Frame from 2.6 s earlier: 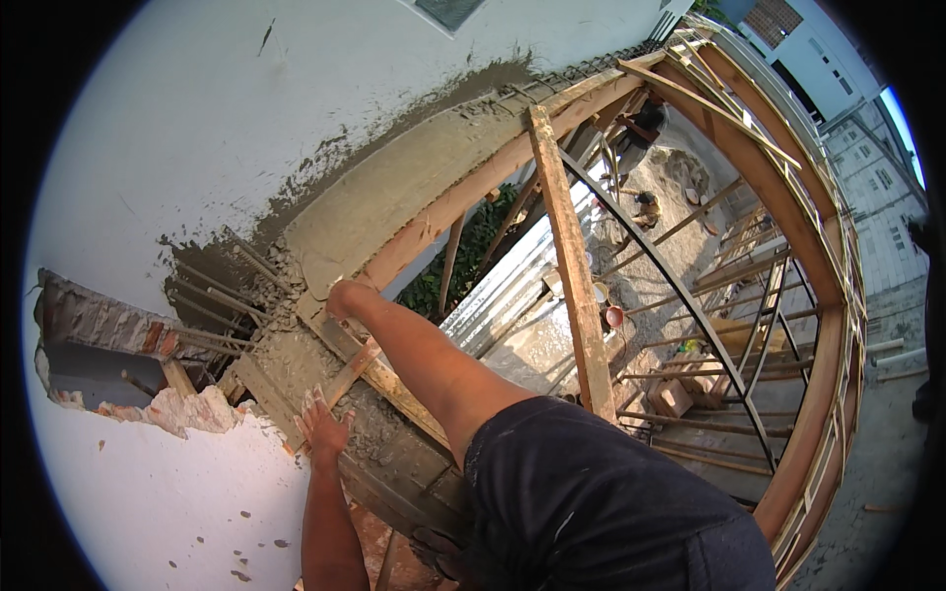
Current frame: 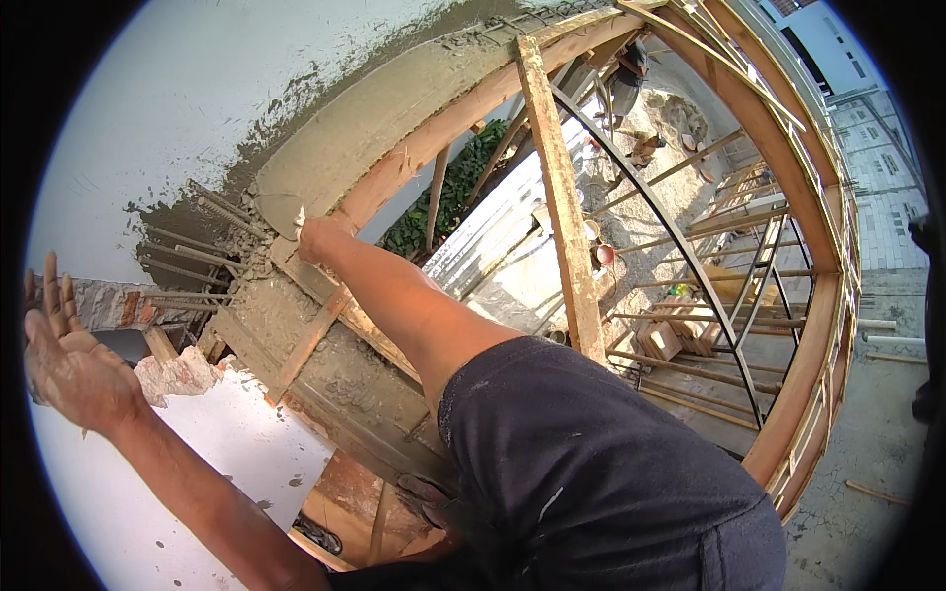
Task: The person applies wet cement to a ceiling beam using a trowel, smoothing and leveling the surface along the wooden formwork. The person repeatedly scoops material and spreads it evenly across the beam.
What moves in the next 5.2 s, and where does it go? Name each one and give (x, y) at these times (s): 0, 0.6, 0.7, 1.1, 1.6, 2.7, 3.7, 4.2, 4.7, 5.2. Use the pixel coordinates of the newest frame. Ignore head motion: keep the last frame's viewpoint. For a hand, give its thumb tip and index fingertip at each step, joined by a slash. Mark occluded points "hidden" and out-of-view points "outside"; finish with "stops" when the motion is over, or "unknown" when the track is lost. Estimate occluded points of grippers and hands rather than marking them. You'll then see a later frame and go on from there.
left hand: (83, 279)/(77, 254) (333, 345)/(303, 326) stops
right hand: (311, 252)/(313, 244) (326, 257)/(331, 242) (329, 259)/(332, 240) (336, 256)/(337, 240) (333, 255)/(337, 244) (334, 250)/(338, 244) (327, 256)/(330, 250) (331, 255)/(333, 244) (329, 255)/(331, 251) (328, 255)/(329, 251)

